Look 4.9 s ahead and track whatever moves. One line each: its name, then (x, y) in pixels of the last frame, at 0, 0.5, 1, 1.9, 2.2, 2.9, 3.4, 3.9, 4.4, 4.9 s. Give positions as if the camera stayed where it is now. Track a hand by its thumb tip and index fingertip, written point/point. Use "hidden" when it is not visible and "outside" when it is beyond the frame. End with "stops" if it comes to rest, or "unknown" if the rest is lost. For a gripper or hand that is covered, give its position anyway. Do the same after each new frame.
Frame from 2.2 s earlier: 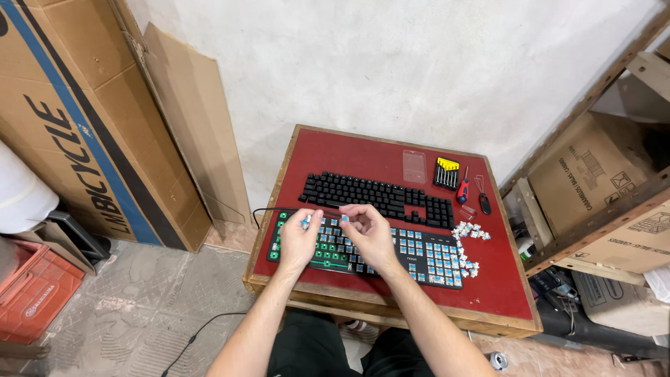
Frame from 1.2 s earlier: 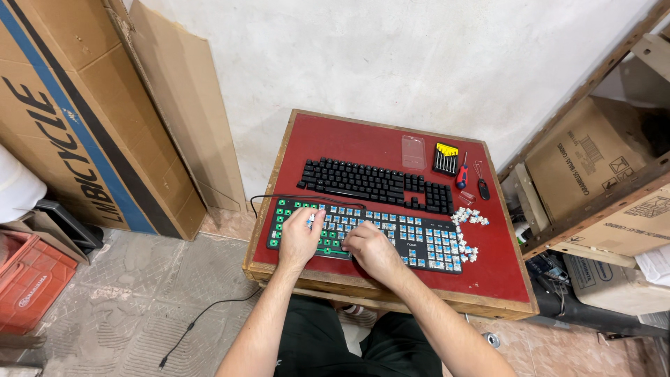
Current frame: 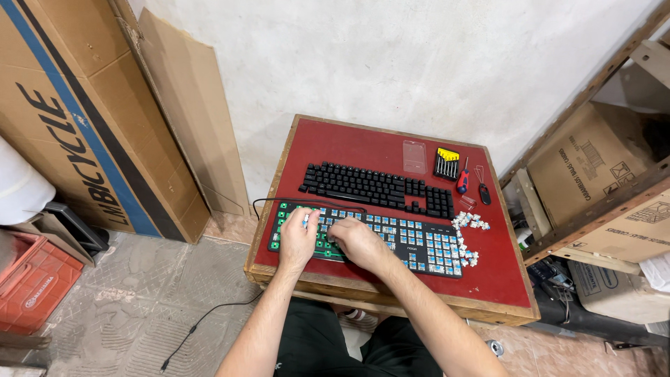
left hand: (318, 211)/(316, 216) (317, 212)/(314, 216) (317, 211)/(315, 215) (310, 210)/(312, 215) (308, 208)/(311, 216) (309, 209)/(312, 216) (309, 211)/(309, 196) (316, 214)/(320, 206) (329, 223)/(330, 216) (323, 232)/(323, 232)
right hand: (339, 239)/(333, 239) (341, 248)/(340, 247) (340, 249)/(339, 249) (317, 229)/(314, 222) (328, 231)/(326, 224) (333, 240)/(332, 239) (313, 225)/(310, 211) (327, 219)/(325, 208) (337, 221)/(335, 216) (349, 219)/(347, 219)

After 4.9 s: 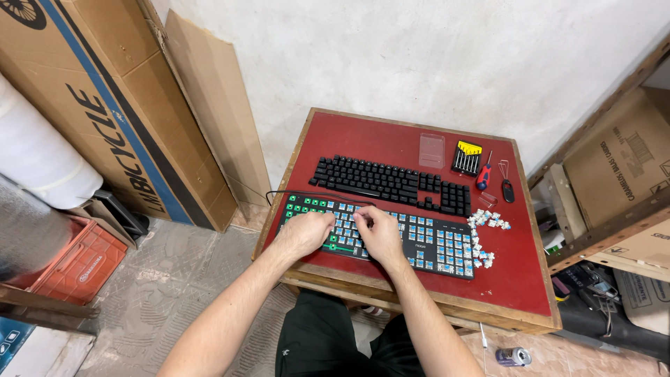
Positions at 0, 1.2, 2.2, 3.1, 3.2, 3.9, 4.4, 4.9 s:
left hand: (330, 228)/(330, 228) (327, 211)/(328, 212) (330, 219)/(332, 217) (328, 214)/(324, 222) (320, 196)/(326, 213) (339, 191)/(348, 209) (349, 217)/(354, 211) (333, 218)/(334, 214)
right hand: (356, 215)/(354, 215) (354, 217)/(351, 217) (351, 221)/(350, 209) (352, 220)/(348, 218) (351, 221)/(348, 218) (342, 231)/(341, 223) (351, 223)/(351, 216) (354, 220)/(351, 213)

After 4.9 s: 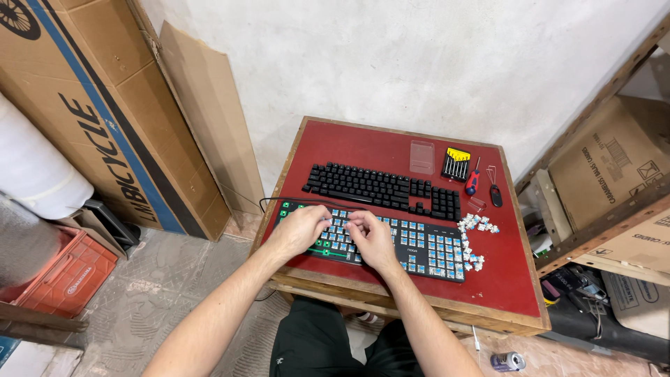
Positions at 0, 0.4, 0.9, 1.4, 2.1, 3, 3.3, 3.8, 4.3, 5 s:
left hand: (328, 223)/(329, 219) (315, 225)/(317, 223) (317, 226)/(317, 224) (313, 215)/(317, 213) (348, 221)/(344, 228) (332, 220)/(335, 218) (306, 217)/(306, 216) (311, 220)/(310, 217) (311, 214)/(310, 218) (344, 215)/(340, 210)

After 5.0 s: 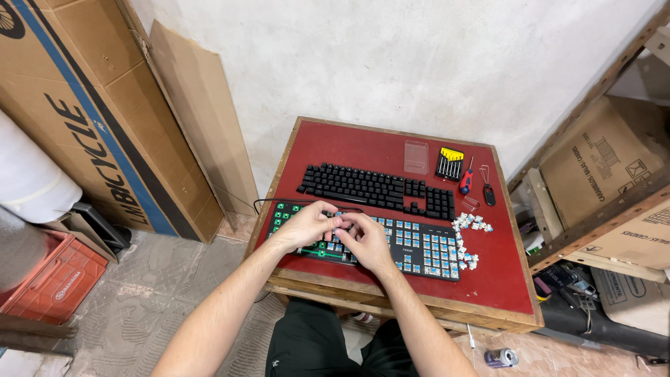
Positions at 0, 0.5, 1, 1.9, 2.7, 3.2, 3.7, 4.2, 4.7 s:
left hand: (339, 215)/(335, 210) (342, 226)/(346, 213) (341, 222)/(344, 215) (309, 210)/(312, 210) (348, 192)/(353, 213) (345, 221)/(344, 213) (342, 219)/(347, 213) (338, 228)/(343, 215) (337, 233)/(339, 226)
right hand: (341, 231)/(342, 219) (351, 219)/(343, 216) (346, 223)/(344, 220) (343, 227)/(339, 225) (342, 229)/(341, 222) (348, 227)/(351, 222) stops

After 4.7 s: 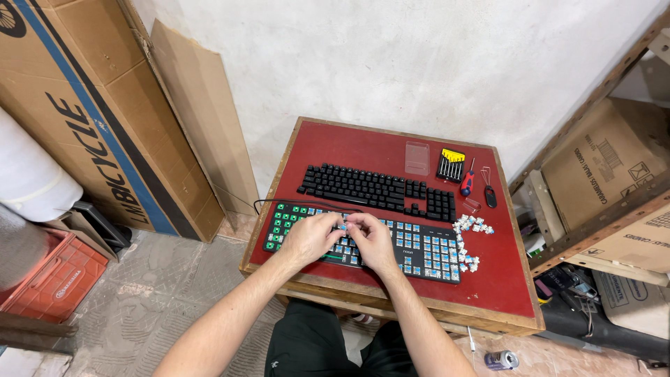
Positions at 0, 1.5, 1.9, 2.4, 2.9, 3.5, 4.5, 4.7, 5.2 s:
left hand: (338, 234)/(340, 226) (298, 210)/(304, 208) (328, 204)/(331, 203) (346, 214)/(341, 214) (330, 219)/(336, 214) (294, 206)/(296, 209) (306, 176)/(314, 202) (338, 186)/(345, 212) (349, 198)/(347, 210)

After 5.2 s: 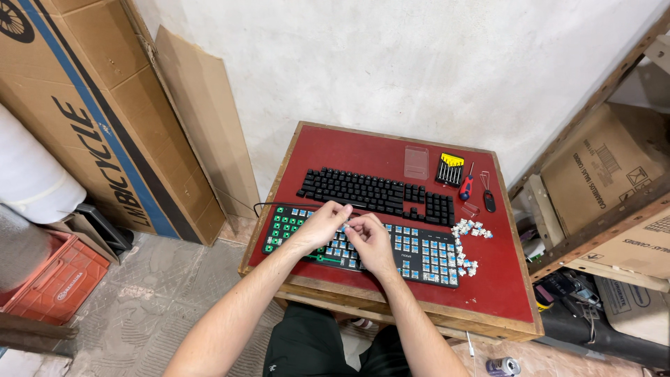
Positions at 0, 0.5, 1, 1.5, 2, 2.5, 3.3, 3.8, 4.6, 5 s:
blue and white keyboard switch: (345, 227) (342, 223) (319, 218) (299, 213) (279, 209) (279, 209) (279, 209) (279, 209) hidden hidden
blue and white keyboard switch: hidden hidden hidden hidden hidden hidden (350, 221) (337, 221) hidden hidden
left hand: (347, 200)/(345, 212) (336, 222)/(342, 218) (276, 209)/(276, 210) (275, 210)/(274, 210) (319, 219)/(329, 208) (341, 213)/(346, 206) (349, 224)/(352, 216) (331, 223)/(334, 217) (297, 223)/(299, 226) (316, 211)/(318, 200)

